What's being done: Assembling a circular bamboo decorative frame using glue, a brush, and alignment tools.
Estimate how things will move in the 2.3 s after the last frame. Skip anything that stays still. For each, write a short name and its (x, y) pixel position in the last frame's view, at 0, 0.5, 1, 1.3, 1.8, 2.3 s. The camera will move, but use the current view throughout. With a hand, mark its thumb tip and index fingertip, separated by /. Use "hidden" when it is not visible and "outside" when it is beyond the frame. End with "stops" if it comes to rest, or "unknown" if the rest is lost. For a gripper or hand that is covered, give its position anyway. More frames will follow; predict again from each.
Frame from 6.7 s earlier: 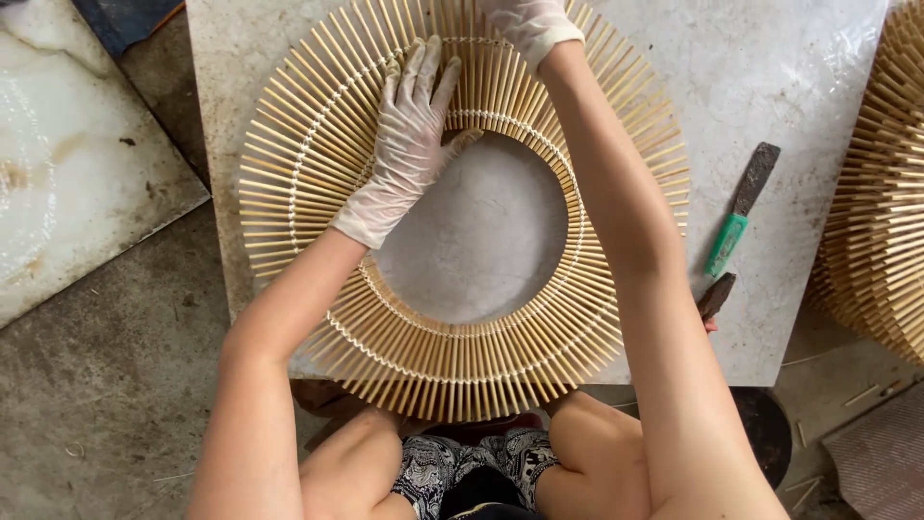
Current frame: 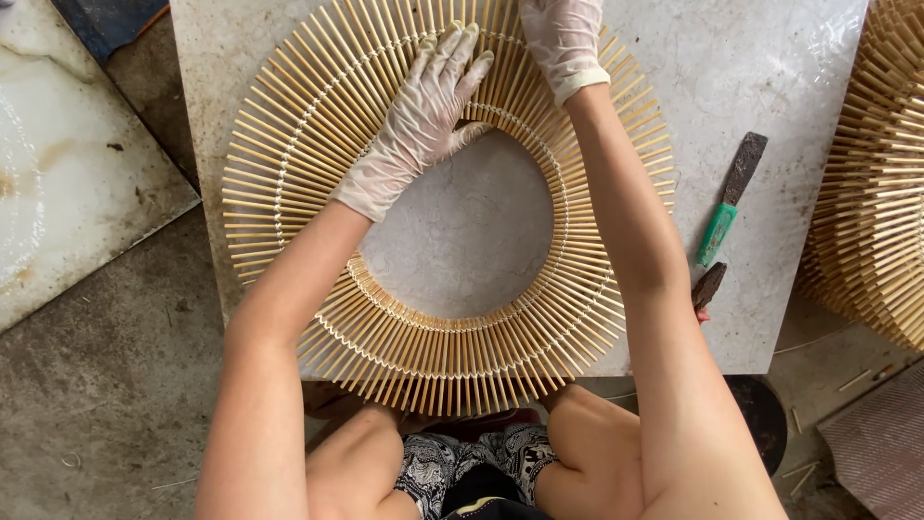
left hand: (492, 133)/(486, 47) (499, 133)/(498, 51) (500, 142)/(507, 55) (498, 140)/(511, 63) (496, 143)/(515, 64) (497, 143)/(517, 69)

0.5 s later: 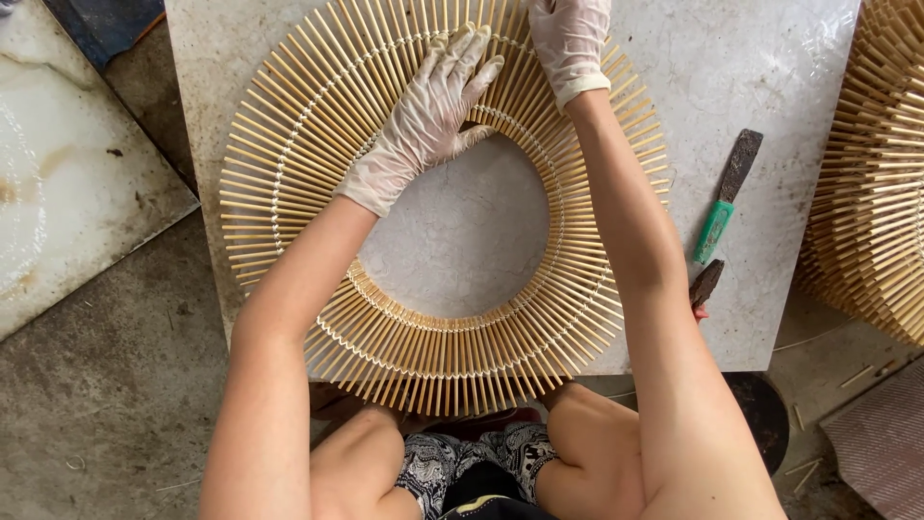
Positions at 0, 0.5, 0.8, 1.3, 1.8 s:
left hand: (495, 133)/(493, 51) (496, 142)/(501, 55) (495, 140)/(506, 63) (492, 143)/(510, 64) (493, 143)/(512, 69)
right hand: outside/(547, 1) outside outside/(562, 2) unknown

